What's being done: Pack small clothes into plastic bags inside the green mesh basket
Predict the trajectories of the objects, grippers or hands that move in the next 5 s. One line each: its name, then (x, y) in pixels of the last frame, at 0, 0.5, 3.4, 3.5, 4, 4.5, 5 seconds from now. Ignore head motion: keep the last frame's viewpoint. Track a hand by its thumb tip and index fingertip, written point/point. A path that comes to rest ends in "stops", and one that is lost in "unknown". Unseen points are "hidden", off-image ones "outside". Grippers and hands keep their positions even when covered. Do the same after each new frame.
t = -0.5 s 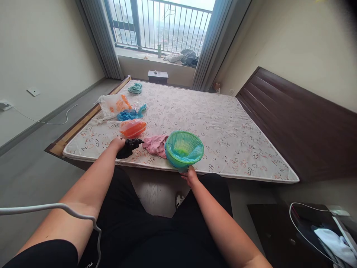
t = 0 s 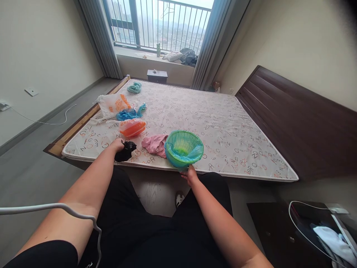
crumpled black plastic bag: (126, 150) (126, 150) (165, 185) (165, 185) (165, 185) (165, 185) (164, 175)
right hand: (189, 163)/(186, 163) (190, 163)/(186, 163) (163, 186)/(161, 185) (163, 186)/(161, 185) (163, 186)/(161, 185) (164, 186)/(160, 183) (162, 181)/(159, 171)

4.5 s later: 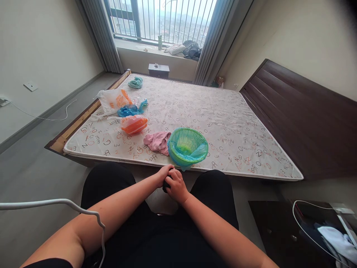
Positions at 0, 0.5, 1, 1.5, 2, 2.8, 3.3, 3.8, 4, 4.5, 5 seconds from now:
crumpled black plastic bag: (167, 183) (167, 172) (172, 173) (175, 174) (196, 160) (194, 152) (184, 150) stops
right hand: (167, 184)/(163, 182) (164, 180)/(162, 169) (171, 175)/(170, 163) (174, 172)/(173, 166) (196, 163)/(201, 159) (197, 159)/(207, 152) (198, 159)/(205, 152) unknown

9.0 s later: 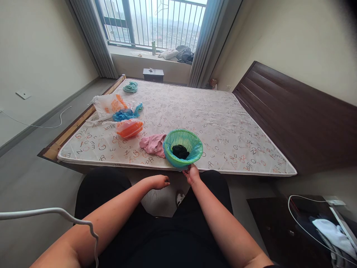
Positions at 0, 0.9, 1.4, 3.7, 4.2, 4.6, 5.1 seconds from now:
crumpled black plastic bag: (180, 151) (180, 151) (180, 151) (180, 151) (172, 155) (171, 157) (171, 159)
green mesh basket: (183, 149) (183, 149) (183, 149) (185, 150) (179, 157) (178, 161) (172, 162)
blue plastic bag with red drawstring: (184, 152) (184, 152) (185, 151) (186, 151) (179, 158) (178, 163) (172, 164)
left hand: (169, 184)/(169, 184) (169, 185)/(169, 184) (169, 185)/(169, 185) (172, 168)/(172, 169) (154, 148)/(155, 150) (157, 151)/(154, 152) (153, 149)/(150, 151)
right hand: (190, 164)/(189, 164) (190, 164)/(189, 164) (191, 163)/(190, 164) (194, 159)/(197, 166) (196, 159)/(201, 165) (196, 158)/(200, 165) (193, 160)/(197, 166)

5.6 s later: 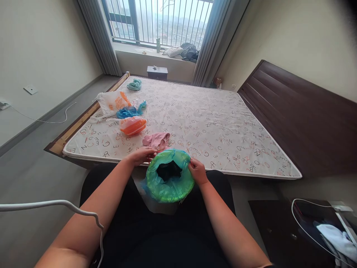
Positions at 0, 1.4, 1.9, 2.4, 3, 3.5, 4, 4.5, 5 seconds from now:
crumpled black plastic bag: (168, 170) (166, 176) (171, 173) (181, 159) (183, 154) (184, 150) (182, 145) (182, 143) hidden
green mesh basket: (170, 176) (168, 184) (170, 175) (187, 148) (188, 142) stops
blue plastic bag with red drawstring: (169, 176) (167, 184) (170, 177) (178, 157) (179, 151) (182, 147) (184, 143) (183, 142) (171, 140)
left hand: (158, 152)/(154, 154) (164, 152)/(159, 157) (174, 163)/(169, 167) (158, 148)/(154, 153) (156, 143)/(157, 148) (154, 141)/(156, 143) (150, 140)/(149, 144) (155, 116)/(158, 123) (179, 142)/(184, 142)
right hand: (187, 162)/(194, 169) (182, 166)/(180, 168) (187, 161)/(192, 167) (204, 154)/(207, 159) (204, 146)/(204, 152) (214, 137)/(215, 135) (220, 128)/(222, 125) (199, 130)/(198, 128) (179, 142)/(176, 142)

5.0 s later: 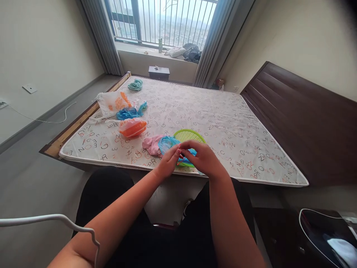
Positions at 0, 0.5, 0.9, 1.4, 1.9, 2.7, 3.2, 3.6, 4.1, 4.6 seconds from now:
blue plastic bag with red drawstring: (172, 147) (173, 148) (175, 149) (179, 153) (184, 152) (184, 147) (187, 146) (187, 148) (180, 156) (180, 157)
left hand: (182, 150)/(186, 149) (184, 154)/(185, 152) (184, 153)/(185, 156) (180, 149)/(180, 145) (162, 137)/(166, 142) (145, 135)/(147, 132) (146, 136)/(149, 134) (150, 135)/(152, 131) (177, 148)/(177, 154) (178, 149)/(178, 154)
right hand: (182, 150)/(178, 150) (181, 148)/(178, 144) (183, 143)/(184, 136) (183, 139)/(176, 139) (220, 134)/(209, 140) (225, 133)/(214, 137) (229, 136)/(234, 132) (219, 137)/(231, 127) (181, 150)/(178, 146) (181, 148)/(182, 149)

